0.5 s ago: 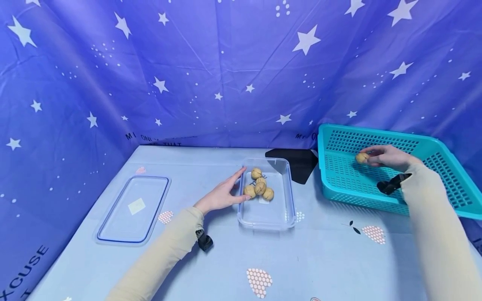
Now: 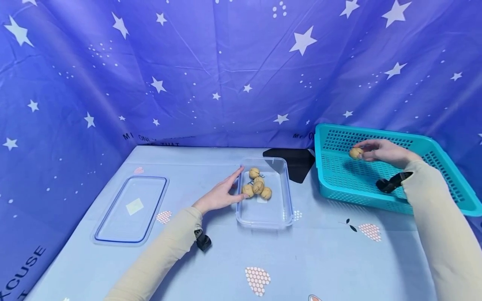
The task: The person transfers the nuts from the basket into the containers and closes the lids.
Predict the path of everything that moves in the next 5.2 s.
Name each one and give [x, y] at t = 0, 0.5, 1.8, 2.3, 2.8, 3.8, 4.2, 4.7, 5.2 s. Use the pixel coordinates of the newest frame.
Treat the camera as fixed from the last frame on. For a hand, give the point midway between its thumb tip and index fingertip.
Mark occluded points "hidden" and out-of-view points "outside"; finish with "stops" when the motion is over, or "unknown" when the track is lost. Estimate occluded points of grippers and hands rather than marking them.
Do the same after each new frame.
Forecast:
walnut: [356, 153] [347, 153] [319, 161] [305, 168] [293, 174] [274, 193] stops
right hand: [362, 152] [352, 152] [324, 160] [311, 168] [297, 174] [296, 170] [309, 164] [325, 159] [339, 153]

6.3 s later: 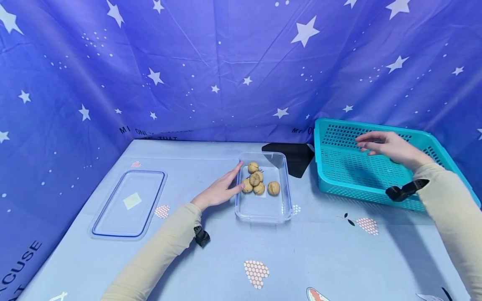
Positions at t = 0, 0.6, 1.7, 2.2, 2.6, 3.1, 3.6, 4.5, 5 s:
walnut: [398, 158] [398, 158] [398, 158] [389, 160] [384, 161] [378, 162] [375, 159] [367, 148] [358, 147]
right hand: [364, 141] [374, 141] unknown

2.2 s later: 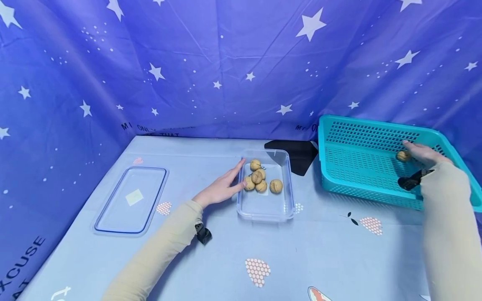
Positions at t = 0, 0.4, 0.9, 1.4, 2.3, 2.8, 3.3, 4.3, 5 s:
walnut: [397, 159] [391, 160] [384, 161] [381, 157] [373, 146] [364, 145] [351, 149] [329, 153] [311, 159]

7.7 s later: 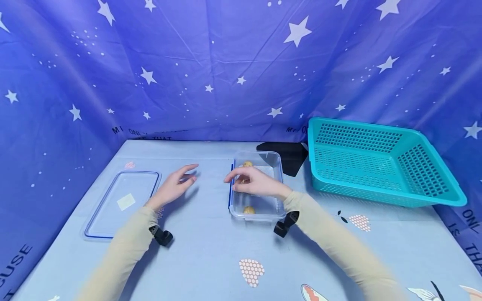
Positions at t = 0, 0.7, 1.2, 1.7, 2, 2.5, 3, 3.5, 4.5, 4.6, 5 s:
clear plastic lid with blue seal: [124, 203] [124, 203] [124, 203] [124, 204] [135, 203] [150, 189] [161, 178] [182, 168] [236, 164] [239, 162] [250, 135]
left hand: [198, 171] [161, 169] [125, 174] [110, 185] [120, 181] [130, 177] [138, 172] [158, 161] [208, 159] [211, 156] [219, 138]
right hand: [232, 186] [206, 190] [183, 191] [163, 194] [166, 196] [176, 179] [189, 168] [212, 159] [267, 154] [271, 153] [284, 135]

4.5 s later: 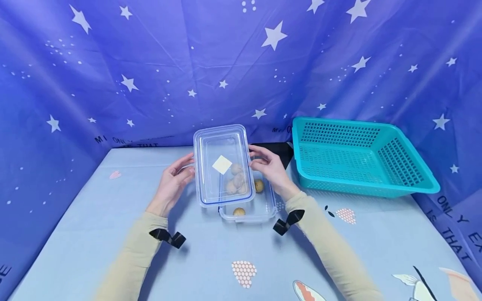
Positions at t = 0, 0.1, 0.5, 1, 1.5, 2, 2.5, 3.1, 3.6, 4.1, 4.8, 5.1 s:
clear plastic lid with blue seal: [222, 166] [225, 164] [233, 136] [238, 151] [243, 169] [246, 174] [246, 180] stops
left hand: [195, 163] [197, 160] [203, 142] [208, 158] [220, 178] [225, 182] [225, 188] [225, 184] [225, 180] stops
right hand: [253, 155] [257, 154] [268, 136] [277, 147] [273, 165] [272, 173] [273, 179] [271, 177] [270, 174] [273, 172] stops

